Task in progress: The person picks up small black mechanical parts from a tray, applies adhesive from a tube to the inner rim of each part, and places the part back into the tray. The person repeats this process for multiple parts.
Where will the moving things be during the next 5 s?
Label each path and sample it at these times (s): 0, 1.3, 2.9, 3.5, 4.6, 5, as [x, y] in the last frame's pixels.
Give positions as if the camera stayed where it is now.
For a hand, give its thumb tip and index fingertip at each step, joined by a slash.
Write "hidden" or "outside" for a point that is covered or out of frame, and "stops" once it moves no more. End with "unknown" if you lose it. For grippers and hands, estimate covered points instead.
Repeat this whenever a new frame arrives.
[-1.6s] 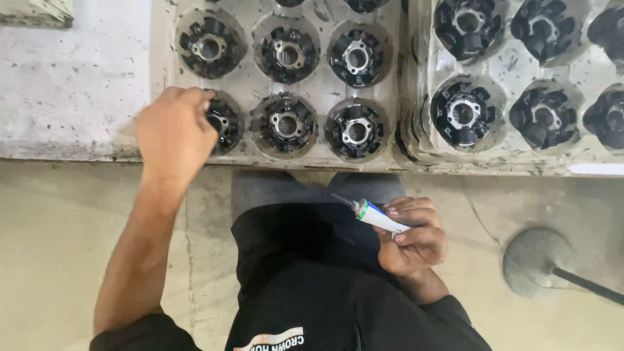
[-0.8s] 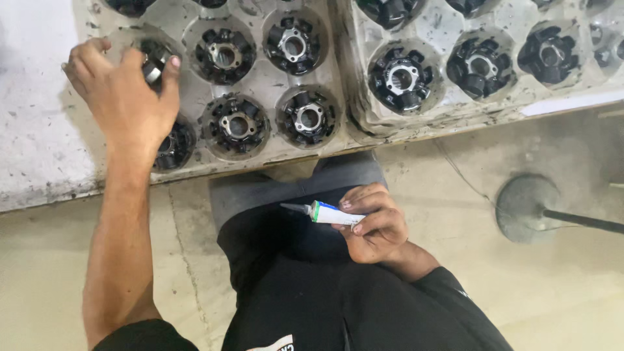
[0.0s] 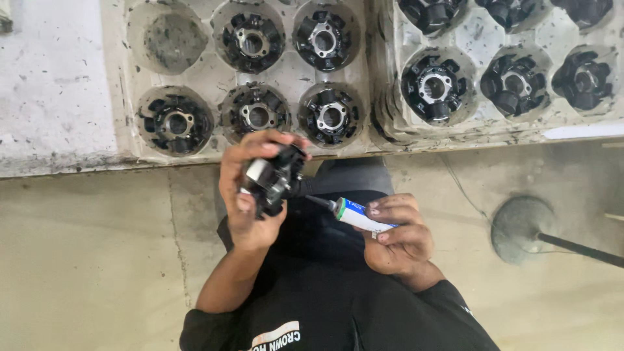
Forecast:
white and blue adhesive tube: [361, 216] [357, 222] [360, 220] [387, 209] [344, 229] [345, 230]
black round stator: [275, 179] [270, 187] hidden [165, 45] stops
black round stator: [257, 115] [257, 115] [257, 115] [256, 155] [265, 200] [269, 194]
right hand: [360, 221]/[387, 234] [357, 230]/[373, 242] [355, 223]/[387, 237] [388, 221]/[417, 222] [348, 235]/[359, 248] [351, 237]/[360, 250]

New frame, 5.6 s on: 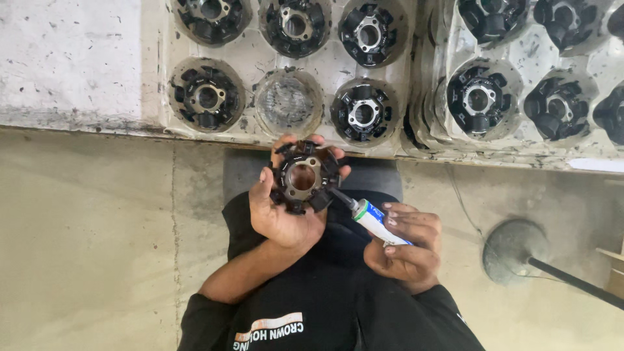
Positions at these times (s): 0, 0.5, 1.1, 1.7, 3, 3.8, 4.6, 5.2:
white and blue adhesive tube: [374, 221] [369, 220] [388, 225] [389, 224] [375, 230] [373, 232] [384, 224] [375, 225]
black round stator: [304, 176] [307, 178] [288, 155] [290, 106] stops
black round stator: [295, 23] [295, 23] [295, 23] [295, 23] [311, 191] [324, 189] [310, 181] [312, 180]
left hand: [261, 174]/[294, 140] [268, 167]/[303, 145] [243, 140]/[281, 122] [307, 64]/[303, 43] [295, 212]/[319, 167] [312, 205]/[335, 168] [268, 172]/[301, 142] [273, 165]/[309, 146]
right hand: [372, 225]/[395, 243] [371, 228]/[389, 243] [381, 227]/[413, 245] [392, 232]/[420, 241] [370, 238]/[400, 250] [377, 237]/[392, 253] [380, 224]/[410, 245] [372, 228]/[398, 245]

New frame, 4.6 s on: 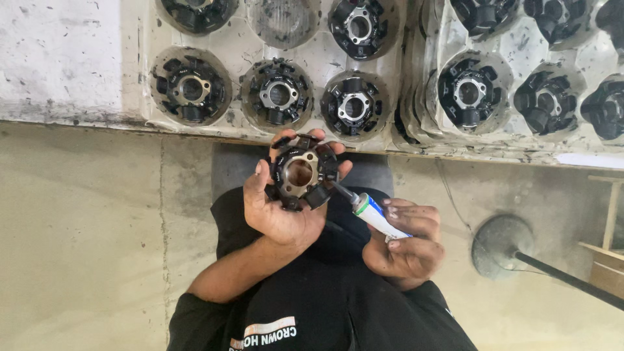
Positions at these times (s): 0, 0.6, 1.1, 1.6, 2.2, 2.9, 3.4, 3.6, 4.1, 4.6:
white and blue adhesive tube: [375, 216] [366, 218] [395, 212] [393, 208] [431, 214] [376, 210] [371, 226] [365, 226] stops
black round stator: [300, 173] [303, 171] [279, 86] [280, 57] [282, 17] stops
black round stator: [359, 26] [359, 26] [359, 26] [359, 26] [377, 105] [318, 154] [311, 185] [312, 186] [314, 179] [309, 175]
left hand: [257, 164]/[291, 133] [262, 157]/[300, 137] [235, 72]/[263, 57] [306, 1]/outside [369, 142]/[360, 109] [274, 139]/[317, 113] [301, 203]/[318, 171] [310, 205]/[324, 171] [311, 193]/[326, 167] [289, 189]/[309, 165]
right hand: [372, 217]/[402, 238] [364, 221]/[389, 238] [392, 214]/[424, 233] [392, 215]/[420, 229] [431, 221]/[454, 232] [378, 221]/[400, 213] [366, 231]/[402, 243] [360, 232]/[390, 247] [365, 236]/[388, 249] [365, 235]/[390, 249]

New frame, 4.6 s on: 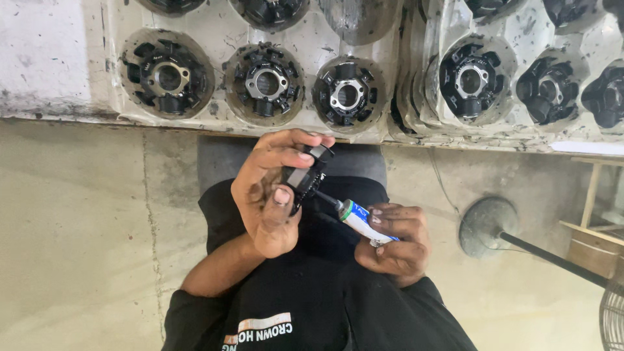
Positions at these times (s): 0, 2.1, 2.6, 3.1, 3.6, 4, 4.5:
white and blue adhesive tube: [363, 221] [421, 222] [446, 216] [436, 189] [387, 214] [370, 228] [364, 228]
black round stator: [305, 176] hidden [357, 17] stops
black round stator: [347, 96] [347, 96] [353, 97] [367, 206] [296, 202] [299, 199] [300, 192]
right hand: [362, 228]/[388, 243] [419, 226]/[452, 242] [446, 221]/[471, 221] [446, 199]/[455, 194] [386, 220]/[419, 228] [360, 243]/[398, 247] [358, 234]/[383, 248]

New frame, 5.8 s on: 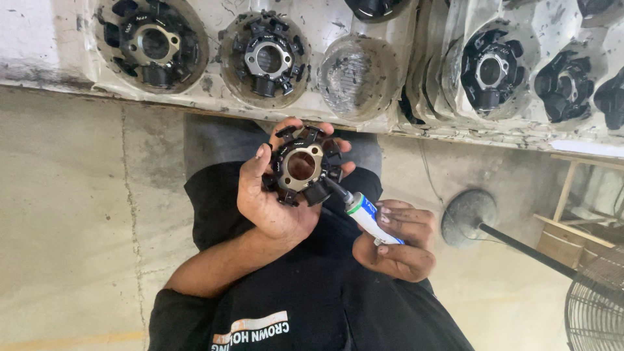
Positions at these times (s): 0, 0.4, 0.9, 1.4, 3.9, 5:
white and blue adhesive tube: [369, 218] [365, 219] [414, 235] [370, 238] [405, 207] [352, 206]
black round stator: [302, 166] [301, 166] [317, 158] [310, 169] [362, 80] [362, 80]
left hand: [260, 149]/[297, 122] [258, 145]/[300, 124] [270, 131]/[315, 118] [254, 162]/[292, 127] outside [281, 181]/[319, 139]
right hand: [364, 215]/[388, 240] [362, 217]/[387, 240] [409, 236]/[439, 257] [355, 245]/[391, 262] [399, 215]/[430, 223] [353, 211]/[367, 230]

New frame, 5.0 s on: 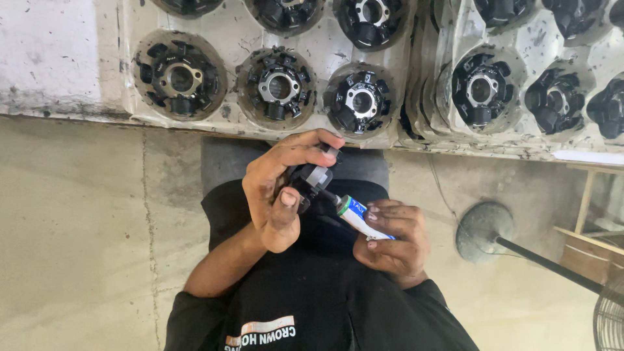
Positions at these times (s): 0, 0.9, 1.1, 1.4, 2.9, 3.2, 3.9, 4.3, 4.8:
white and blue adhesive tube: [360, 217] [375, 221] [370, 220] [368, 219] [364, 202] [370, 193] [379, 202] [365, 202] [352, 216]
black round stator: [310, 179] [301, 171] [305, 173] [302, 172] hidden outside hidden hidden hidden
black round stator: hidden hidden hidden hidden hidden hidden hidden [260, 112] [296, 177]
left hand: [291, 194]/[325, 156] [260, 170]/[291, 138] [265, 163]/[297, 130] [265, 159]/[300, 131] unknown
right hand: [362, 223]/[375, 240] [370, 221]/[397, 241] [365, 221]/[395, 241] [367, 219]/[391, 241] [363, 204]/[389, 220] [365, 198]/[392, 211] [379, 209]/[406, 218] [364, 208]/[396, 213] [349, 217]/[377, 235]

